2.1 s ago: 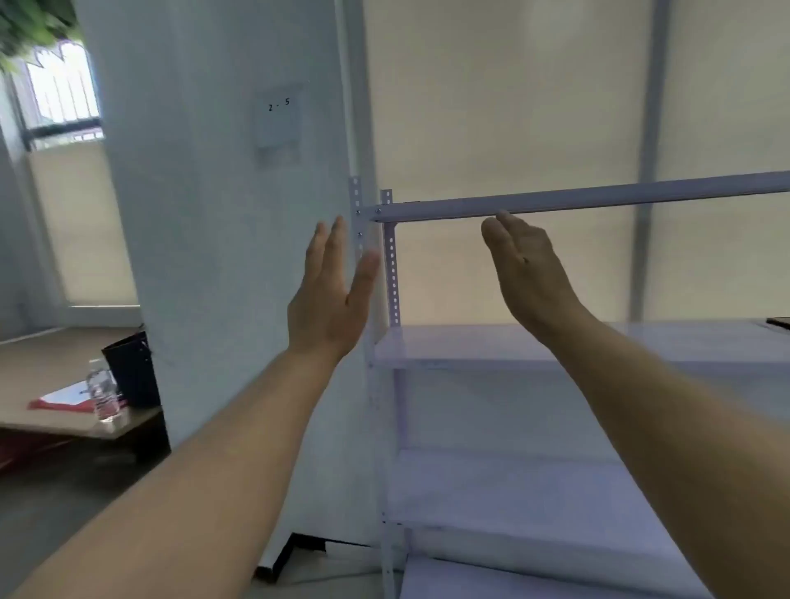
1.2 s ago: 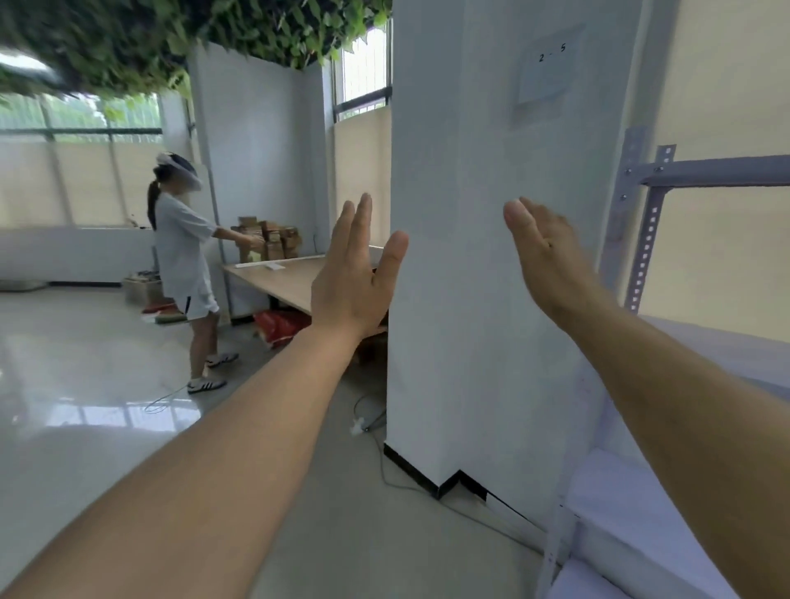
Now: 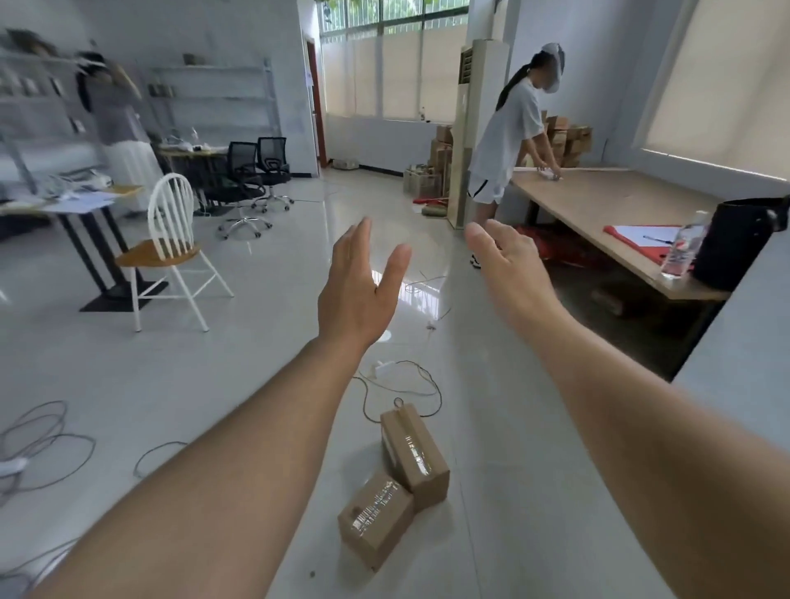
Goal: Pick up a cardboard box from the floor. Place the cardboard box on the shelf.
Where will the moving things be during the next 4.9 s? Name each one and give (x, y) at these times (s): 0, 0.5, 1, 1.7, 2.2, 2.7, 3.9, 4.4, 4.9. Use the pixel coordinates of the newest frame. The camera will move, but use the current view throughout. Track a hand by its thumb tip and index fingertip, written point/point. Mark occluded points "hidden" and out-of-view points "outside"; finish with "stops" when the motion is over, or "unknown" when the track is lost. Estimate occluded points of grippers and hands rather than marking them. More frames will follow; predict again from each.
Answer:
small cardboard box with red and yellow tape: (377, 519) (377, 519) (377, 519) (377, 519) (377, 519) (376, 521) (359, 499) (353, 498) (352, 485)
left hand: (400, 243)/(364, 211) (385, 252)/(355, 238) (356, 301)/(334, 300) (340, 438)/(322, 444) (338, 491)/(325, 503) (331, 495)/(338, 521) (334, 504)/(335, 509) (332, 501)/(331, 507) (327, 488)/(326, 493)
right hand: (466, 219)/(467, 227) (429, 234)/(435, 232) (395, 287)/(396, 290) (368, 418)/(369, 428) (361, 461)/(367, 472) (372, 468)/(384, 482) (383, 481)/(381, 483) (377, 483)/(377, 481) (377, 471)/(378, 470)

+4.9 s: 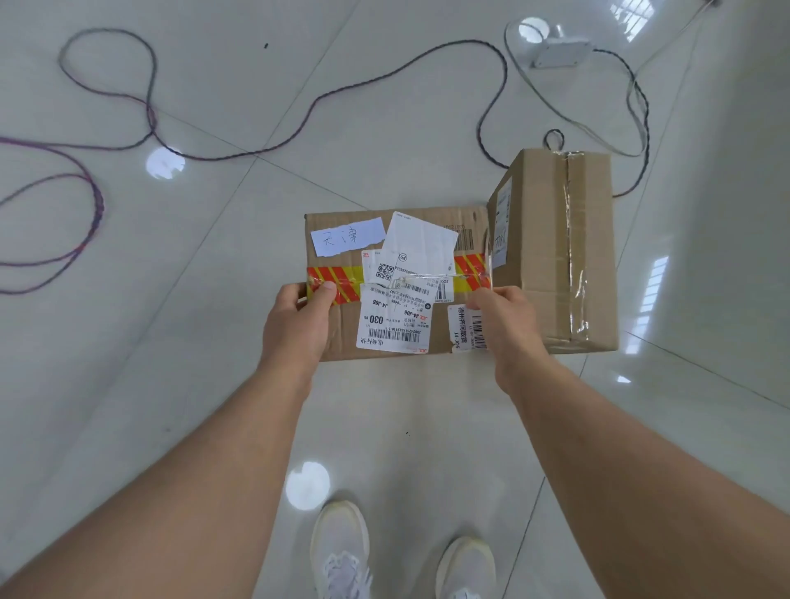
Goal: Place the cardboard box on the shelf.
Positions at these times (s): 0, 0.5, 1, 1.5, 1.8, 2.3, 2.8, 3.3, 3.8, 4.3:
small cardboard box with red and yellow tape: (399, 283) (517, 228) hidden hidden hidden hidden hidden hidden hidden hidden
left hand: (328, 280)/(325, 286) (338, 201)/(333, 221) unknown
right hand: (471, 300)/(473, 295) (671, 283)/(646, 271) unknown

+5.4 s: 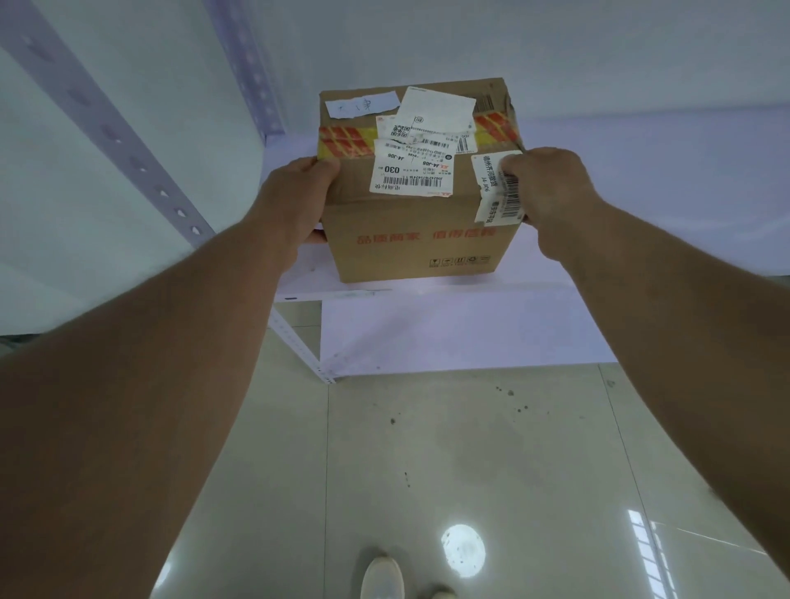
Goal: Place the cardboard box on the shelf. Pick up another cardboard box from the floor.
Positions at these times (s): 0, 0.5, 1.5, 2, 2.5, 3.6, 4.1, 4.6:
small cardboard box with red and yellow tape: (418, 180) (415, 164) (412, 158) (412, 168) (412, 168) hidden hidden hidden
left hand: (334, 161)/(344, 166) (379, 219)/(359, 169) (351, 212)/(331, 150) (349, 275)/(294, 244) (23, 593)/(29, 528) unknown
right hand: (509, 174)/(490, 171) (458, 215)/(469, 173) (467, 193)/(488, 152) (449, 268)/(477, 233) (204, 482)/(249, 504) unknown

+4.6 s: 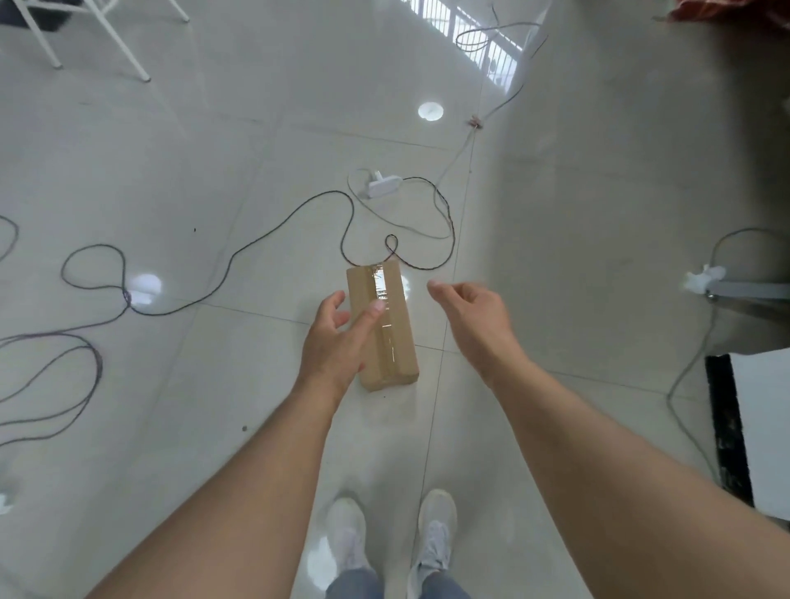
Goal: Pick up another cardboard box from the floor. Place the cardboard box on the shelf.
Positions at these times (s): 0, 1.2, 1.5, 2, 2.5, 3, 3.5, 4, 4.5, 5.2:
long cardboard box with white 7786 label: (384, 325) (384, 325) (391, 323) (411, 315) (414, 312) (415, 335) (427, 325) (436, 314) (457, 295) (584, 331)
left hand: (378, 296)/(343, 285) (362, 314)/(350, 320) (359, 316)/(361, 324) (372, 323)/(372, 323) (381, 329)/(367, 331) (384, 330)/(380, 333) (397, 333)/(391, 322) (404, 330)/(391, 310) (422, 316)/(411, 290) (562, 386)/(557, 329)
right hand: (431, 278)/(432, 295) (396, 319)/(397, 322) (398, 328)/(399, 331) (397, 337)/(427, 323) (419, 330)/(439, 313) (425, 336)/(432, 329) (442, 338)/(447, 335) (460, 331)/(470, 324) (500, 329)/(505, 315) (719, 474)/(746, 445)

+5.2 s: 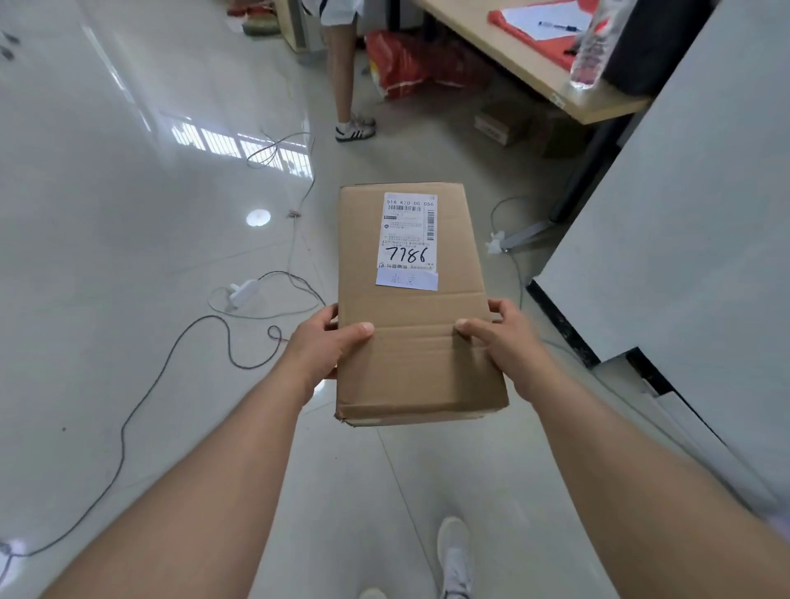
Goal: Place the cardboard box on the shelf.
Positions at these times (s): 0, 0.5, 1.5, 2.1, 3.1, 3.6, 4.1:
long cardboard box with white 7786 label: (415, 305) (615, 341) hidden hidden hidden hidden hidden
left hand: (370, 323)/(361, 301) (560, 315)/(527, 289) unknown
right hand: (456, 322)/(470, 306) (709, 356)/(696, 340) unknown

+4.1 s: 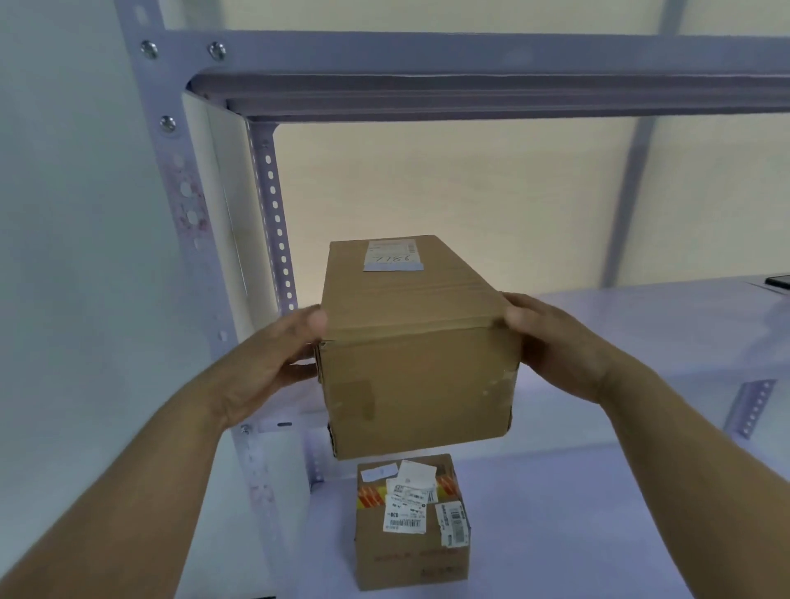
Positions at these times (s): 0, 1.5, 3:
long cardboard box with white 7786 label: (415, 343) (397, 312) (397, 309)
left hand: (332, 325)/(356, 313) (361, 347)/(347, 304) (363, 343)/(323, 289)
right hand: (492, 315)/(461, 306) (438, 352)/(441, 312) (442, 344)/(451, 311)

